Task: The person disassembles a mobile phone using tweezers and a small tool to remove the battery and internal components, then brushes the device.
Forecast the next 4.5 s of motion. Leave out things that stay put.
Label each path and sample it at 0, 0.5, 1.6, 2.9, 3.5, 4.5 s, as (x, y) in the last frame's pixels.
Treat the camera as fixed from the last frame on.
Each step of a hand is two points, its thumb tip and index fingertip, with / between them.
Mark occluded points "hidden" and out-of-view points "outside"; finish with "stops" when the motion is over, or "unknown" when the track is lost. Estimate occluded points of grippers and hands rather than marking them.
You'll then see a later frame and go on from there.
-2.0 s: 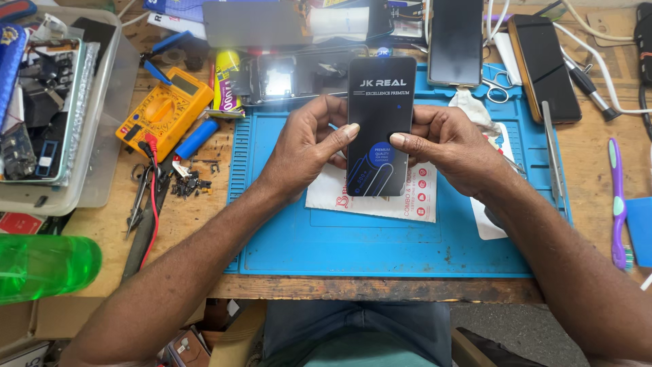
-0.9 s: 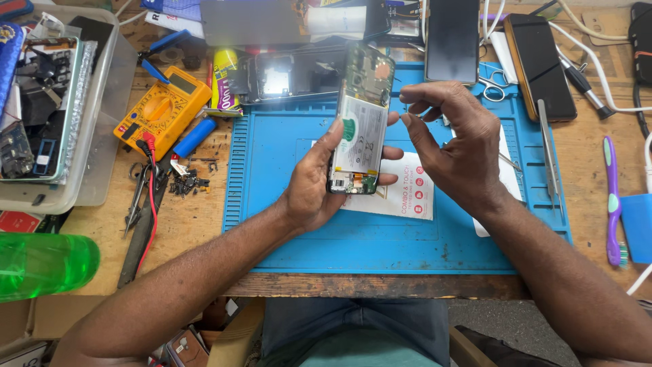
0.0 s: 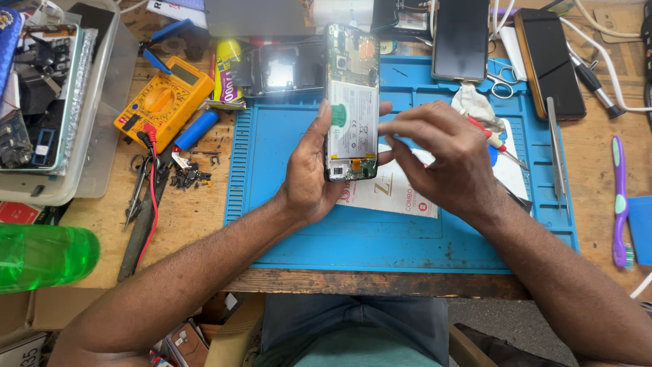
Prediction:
opened phone body with battery: (352, 104) (330, 100) (351, 106) (366, 176) (386, 178) (390, 175)
metal tweezers: (497, 187) (497, 187) (497, 187) (497, 187) hidden (459, 178)
small green circuit board: (365, 169) (354, 157) (369, 167) (413, 163) (417, 165) (412, 157)
left hand: (320, 106)/(372, 98) (299, 105)/(348, 85) (320, 110)/(377, 107) (327, 215)/(339, 149) (397, 198)/(407, 162) (388, 214)/(418, 172)
right hand: (387, 143)/(384, 129) (372, 168)/(369, 154) (380, 147)/(384, 139) (431, 152)/(425, 142) (408, 142)/(408, 135) (497, 181)/(493, 154)

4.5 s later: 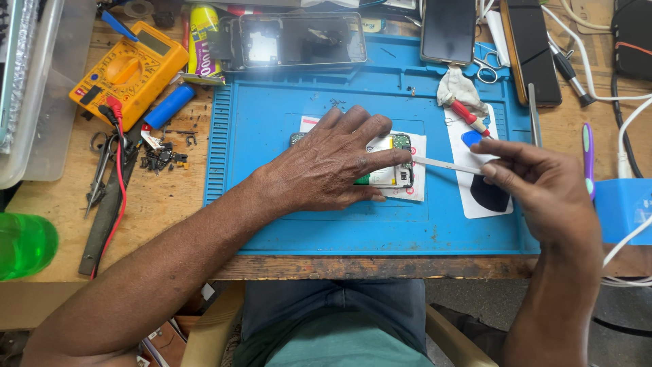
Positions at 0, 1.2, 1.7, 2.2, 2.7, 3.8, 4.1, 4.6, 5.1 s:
opened phone body with battery: (379, 163) (379, 164) (378, 166) (378, 167) (378, 166) (354, 172) (372, 182) (382, 190) (382, 188)
metal tweezers: (453, 166) (471, 214) (441, 216) (438, 217) (429, 225) (486, 189) (514, 177) (477, 162) (471, 162)
small green circuit board: (402, 145) (405, 152) (404, 152) (404, 153) (404, 154) (402, 146) (404, 130) (399, 135) (398, 134)
left hand: (377, 202)/(408, 160) (374, 200)/(388, 160) (374, 195)/(387, 160) (374, 196)/(386, 160) (374, 195)/(385, 159) (380, 188)/(375, 130) (393, 155)/(399, 129) (396, 164)/(399, 126) (397, 163)/(399, 125)
right hand: (482, 170)/(478, 143) (445, 197)/(440, 180) (418, 202)/(421, 181) (413, 208)/(418, 182) (410, 210)/(411, 183) (465, 177)/(455, 153) (481, 160)/(474, 138) (438, 161)/(438, 144) (429, 163)/(430, 146)

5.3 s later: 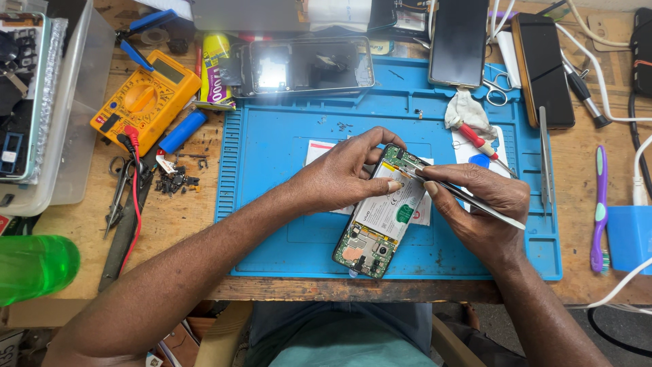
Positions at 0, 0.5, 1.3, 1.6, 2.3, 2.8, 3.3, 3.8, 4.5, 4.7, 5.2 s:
opened phone body with battery: (383, 211) (382, 212) (382, 211) (381, 213) (381, 213) (382, 212) (379, 214) (380, 213) (377, 214) (375, 212) (352, 191)
metal tweezers: (467, 197) (465, 194) (464, 202) (465, 202) (465, 200) (472, 193) (465, 200) (527, 201) (458, 214) (507, 186) (496, 191)
small green circuit board: (399, 158) (399, 159) (399, 156) (398, 156) (399, 155) (399, 155) (397, 157) (397, 159) (403, 163) (443, 161) (443, 189)
left hand: (397, 188)/(400, 149) (397, 189)/(399, 151) (396, 185)/(404, 146) (395, 183)/(404, 147) (394, 185)/(408, 146) (395, 186)/(406, 147) (391, 190)/(410, 149) (391, 184)/(401, 147) (395, 190)/(401, 154) (392, 186)/(398, 164) (384, 182)/(380, 166)
right hand: (428, 187)/(428, 172) (427, 186)/(427, 170) (431, 193)/(434, 175) (432, 193)/(435, 176) (432, 192)/(435, 179) (441, 186)/(440, 174) (435, 189)/(438, 177) (495, 175)/(481, 156) (424, 176)/(429, 172) (463, 166)/(469, 157) (462, 179)/(463, 164)

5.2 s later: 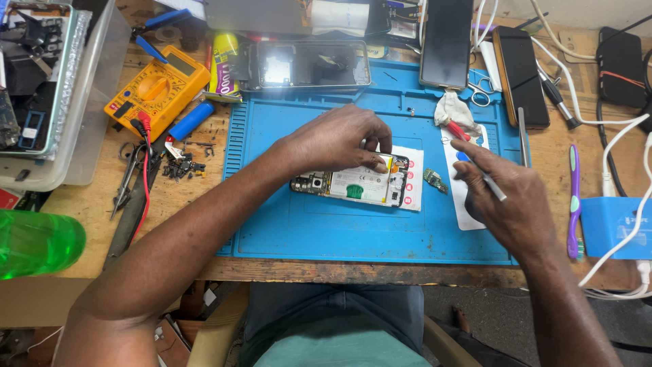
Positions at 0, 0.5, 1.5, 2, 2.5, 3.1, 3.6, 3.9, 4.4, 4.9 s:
opened phone body with battery: (351, 181) (369, 178) (371, 180) (371, 181) (369, 180) (368, 177) (367, 178) (368, 178) (369, 170) (303, 66)
metal tweezers: (487, 178) (477, 172) (473, 183) (471, 189) stops
left hand: (382, 173)/(378, 158) (370, 211)/(377, 158) (365, 218)/(375, 160) (365, 217)/(379, 158) (365, 217)/(372, 161) (347, 223)/(365, 156) (352, 207)/(362, 157) (352, 208)/(367, 153) (357, 204)/(373, 142) (287, 42)/(302, 51)
right hand: (455, 170)/(456, 157) (452, 177)/(460, 166) (408, 170)/(413, 167) (407, 165)/(404, 162) (413, 172)/(410, 165) (410, 161)/(408, 157) (411, 166)/(410, 159) (419, 163)/(415, 156) (440, 163)/(430, 143) (382, 215)/(386, 149)

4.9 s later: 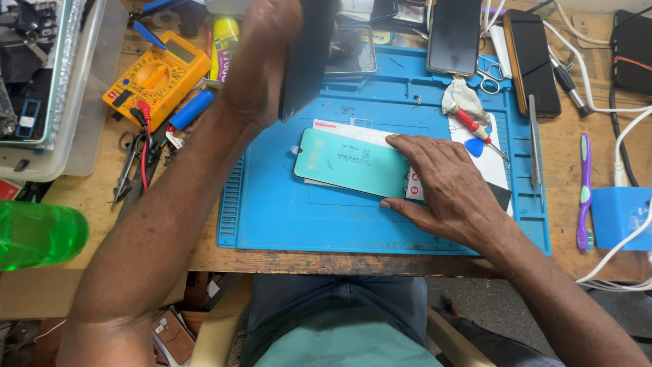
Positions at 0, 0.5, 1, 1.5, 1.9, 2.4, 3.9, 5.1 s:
opened phone body with battery: (309, 51) (290, 36) (373, 136) (360, 157) (376, 153) (378, 163) (384, 174) (383, 179)
replacement screen with teal backing: (351, 163) (376, 165) (583, 90) (554, 61) (545, 57) (541, 54) (537, 50) (537, 50)
metal tweezers: (481, 182) (481, 182) (481, 182) (481, 182) (481, 182) (481, 182) (484, 207) (462, 212)
left hand: (293, 24)/(308, 36) outside/(301, 10) (379, 119)/(384, 124) (376, 139)/(373, 133) (365, 200)/(381, 125) (359, 209)/(381, 134) (377, 205)/(400, 160) (380, 207)/(400, 157)
right hand: (388, 208)/(393, 140) (407, 211)/(417, 134) (574, 146)/outside (550, 100)/(603, 69) (542, 97)/(589, 70) (535, 86)/(576, 67) (452, 195)/(459, 181) (437, 198)/(439, 187)

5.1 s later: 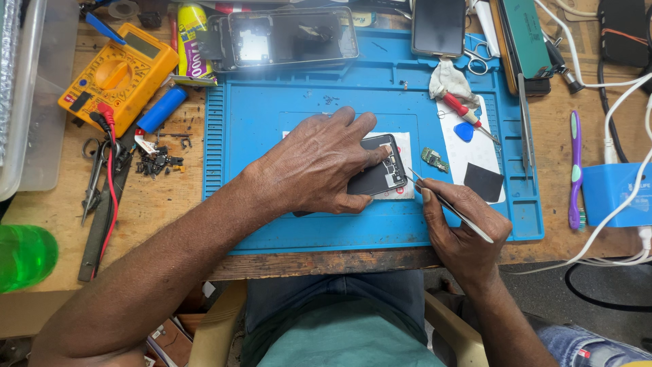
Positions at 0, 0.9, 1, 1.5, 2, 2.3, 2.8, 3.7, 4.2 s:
opened phone body with battery: (369, 175) (371, 177) (370, 177) (371, 178) (373, 177) (373, 178) (337, 181) (336, 183) (335, 187)
metal tweezers: (451, 207) (430, 211) (433, 213) (432, 176) (433, 170) (428, 173) (422, 171) (366, 185) (351, 182)
left hand: (367, 205)/(385, 151) (365, 207)/(379, 156) (366, 209)/(378, 157) (361, 206)/(380, 160) (362, 208)/(379, 159) (363, 210)/(381, 160) (310, 228)/(293, 147) (310, 231)/(267, 136) (309, 235)/(272, 137)
right hand: (426, 193)/(427, 181) (410, 197)/(415, 181) (411, 198)/(416, 182) (411, 163)/(414, 144) (407, 160)/(411, 140) (400, 163)/(401, 142) (392, 163)/(390, 141) (337, 179)/(333, 158) (318, 182)/(313, 164)

